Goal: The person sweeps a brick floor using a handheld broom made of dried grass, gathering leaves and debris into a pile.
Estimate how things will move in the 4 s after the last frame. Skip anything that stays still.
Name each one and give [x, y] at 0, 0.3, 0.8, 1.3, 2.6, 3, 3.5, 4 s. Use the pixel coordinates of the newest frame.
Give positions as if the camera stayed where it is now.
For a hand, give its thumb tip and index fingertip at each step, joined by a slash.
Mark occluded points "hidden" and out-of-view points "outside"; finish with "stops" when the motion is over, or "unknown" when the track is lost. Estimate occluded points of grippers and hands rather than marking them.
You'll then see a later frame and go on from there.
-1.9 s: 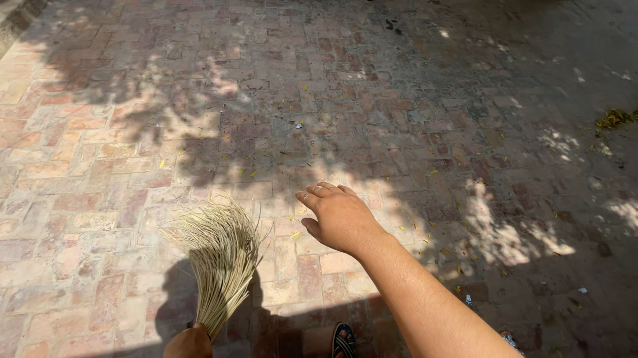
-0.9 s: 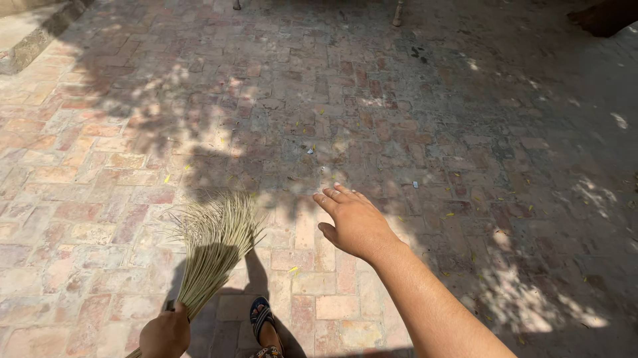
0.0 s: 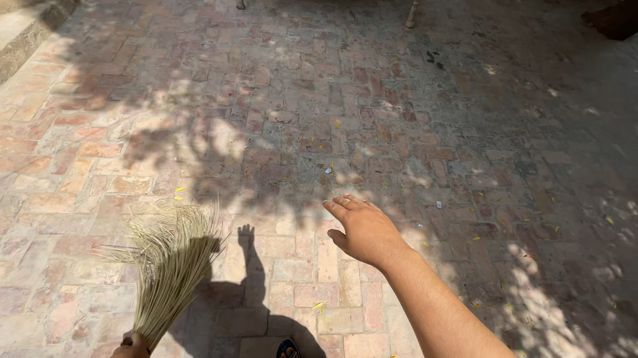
dried grass hand broom: [254, 267] [259, 257] [150, 297] [294, 299] [228, 281] [49, 326] [253, 251] [271, 238]
right hand: [332, 235]/[328, 203] [316, 211]/[311, 183] [306, 220]/[295, 197] [297, 216]/[287, 195] [263, 202]/[251, 184] [258, 196]/[247, 179] [296, 193]/[292, 173] [425, 235]/[423, 213]

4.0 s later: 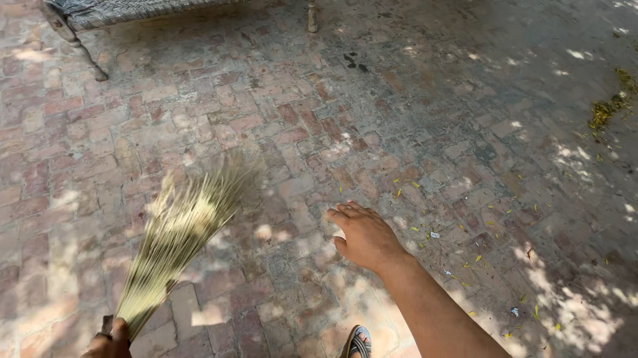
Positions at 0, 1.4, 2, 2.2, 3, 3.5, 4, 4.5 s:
dried grass hand broom: [169, 257] [470, 172] [399, 107] [466, 122] [497, 50] outside outside outside
left hand: [122, 337]/[115, 309] [426, 183]/[431, 171] [397, 124]/[395, 115] [443, 128]/[445, 121] [487, 67]/[491, 60] outside outside outside
right hand: [336, 240]/[332, 210] [614, 152]/[616, 133] [592, 82]/[589, 69] [611, 73]/[608, 61] outside outside outside outside

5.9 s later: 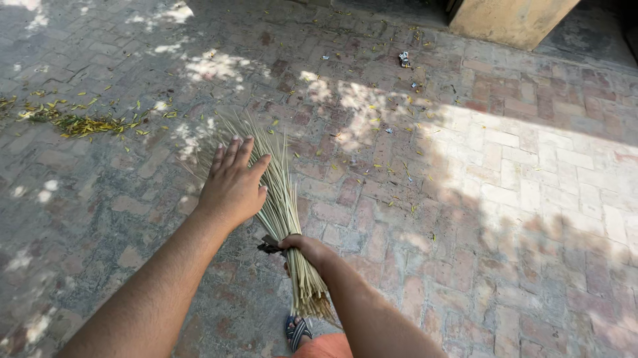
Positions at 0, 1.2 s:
dried grass hand broom: [277, 207] [374, 227]
left hand: [264, 186]/[265, 154] [370, 198]/[381, 169]
right hand: [283, 245]/[285, 253] [405, 303]/[411, 295]

